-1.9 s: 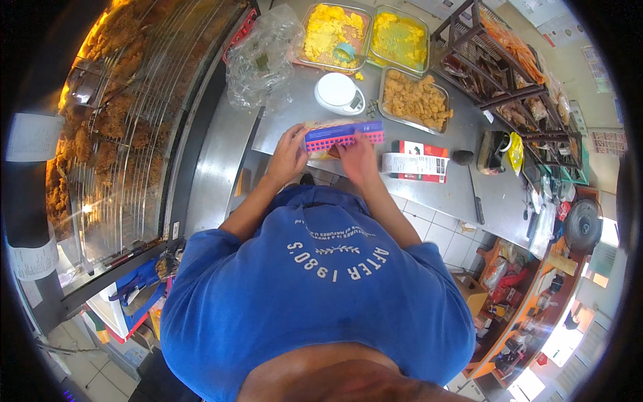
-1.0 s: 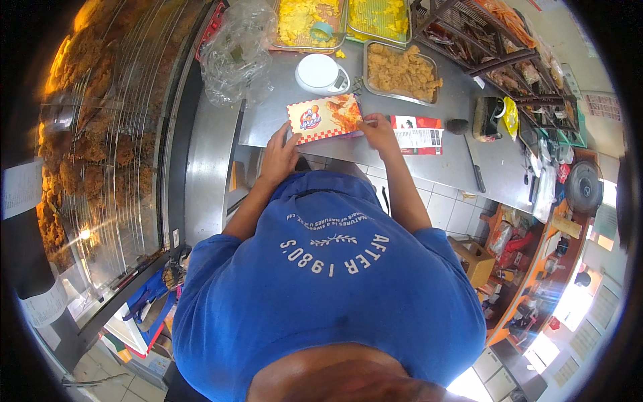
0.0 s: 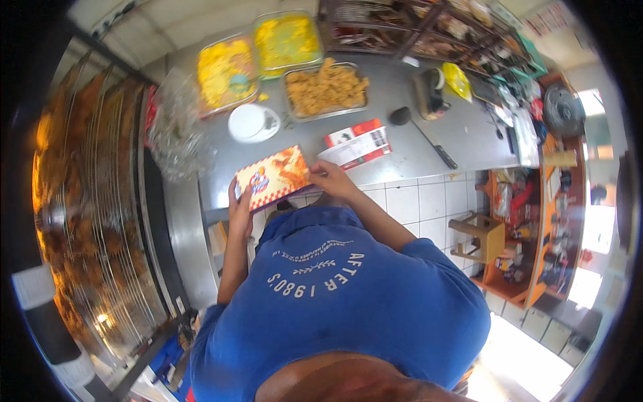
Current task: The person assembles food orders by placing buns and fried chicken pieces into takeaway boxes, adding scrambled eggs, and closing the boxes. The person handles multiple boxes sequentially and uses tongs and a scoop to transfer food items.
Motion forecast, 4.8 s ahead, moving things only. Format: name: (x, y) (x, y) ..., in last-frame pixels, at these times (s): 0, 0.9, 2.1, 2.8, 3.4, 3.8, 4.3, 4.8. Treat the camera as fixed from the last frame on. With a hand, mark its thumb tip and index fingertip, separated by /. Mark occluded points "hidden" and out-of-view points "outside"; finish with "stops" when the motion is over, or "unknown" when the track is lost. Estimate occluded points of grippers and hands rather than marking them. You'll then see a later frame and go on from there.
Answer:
checkered chicken takeaway box: (273, 178) (327, 174) (352, 145) (274, 184) (272, 165) (270, 164) (271, 157) (271, 153)
white paper order receipt: (75, 372) (75, 372) (75, 372) (75, 372) (75, 372) (71, 267) (278, 187) (264, 157)
left hand: (248, 187)/(238, 178) (280, 205)/(274, 194) (306, 181)/(318, 168) (258, 195)/(246, 199) (89, 339)/(90, 351) (96, 261)/(94, 257) (267, 199)/(266, 192) (296, 165)/(289, 149)
right hand: (310, 174)/(311, 171) (437, 115)/(434, 114) (345, 162)/(345, 156) (388, 125)/(384, 125) (323, 147)/(317, 126) (277, 193)/(269, 182) (302, 158)/(305, 158) (299, 133)/(308, 117)

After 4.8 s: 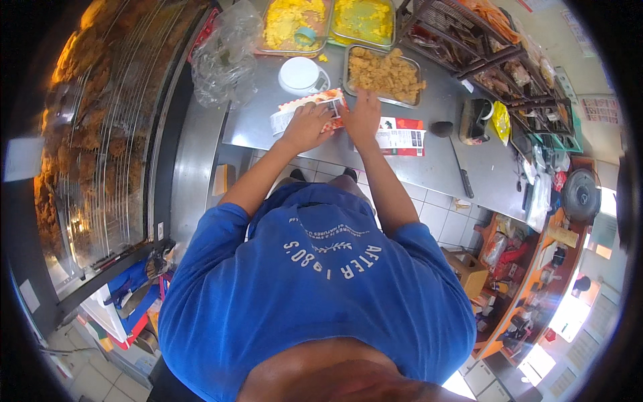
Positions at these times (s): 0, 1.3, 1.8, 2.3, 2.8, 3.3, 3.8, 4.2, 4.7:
checkered chicken takeaway box: (312, 112) (286, 121) (289, 120) (287, 119) (289, 118) (291, 118) (291, 121) (291, 125) (417, 183)
red takeaway box with receipt: (400, 137) (400, 137) (400, 137) (400, 137) (400, 137) (398, 138) (408, 161) (416, 173) (473, 247)
white paper order receipt: (304, 114) (279, 118) (285, 119) (283, 119) (284, 119) (289, 116) (292, 118) (292, 118) (420, 174)
left hand: (332, 133)/(331, 116) (292, 138)/(295, 116) (302, 126)/(303, 108) (304, 127)/(314, 114) (304, 128)/(313, 115) (302, 131)/(305, 114) (293, 146)/(296, 100) (295, 141)/(288, 98) (418, 197)/(423, 155)
right hand: (346, 105)/(360, 94) (470, 145)/(469, 144) (416, 118)/(419, 106) (320, 116)/(321, 111) (321, 122)/(324, 122) (366, 133)/(379, 124) (390, 165)/(428, 159) (397, 181)/(432, 166) (459, 244)/(483, 241)

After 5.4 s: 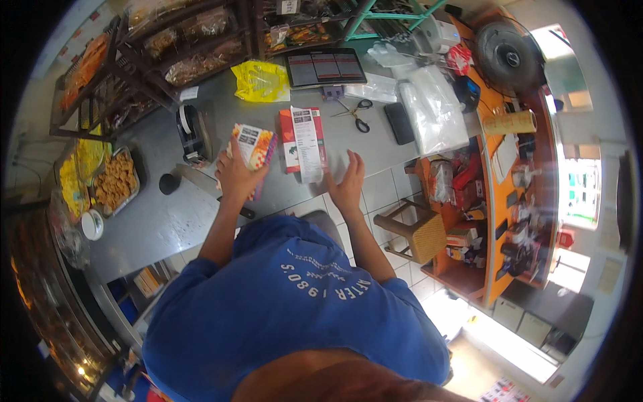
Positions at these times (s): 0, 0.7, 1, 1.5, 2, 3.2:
checkered chicken takeaway box: (247, 158) (259, 148) stops
left hand: (263, 170)/(231, 137) (278, 219)/(256, 219) (286, 252)/(273, 255) (250, 253)/(262, 239) (240, 232)/(252, 222) (240, 230)/(254, 222)
right hand: (329, 171)/(351, 151) (332, 98)/(341, 74) (321, 100)/(329, 78) (341, 115)/(347, 92) (345, 119)/(349, 99) (428, 104)/(432, 100)

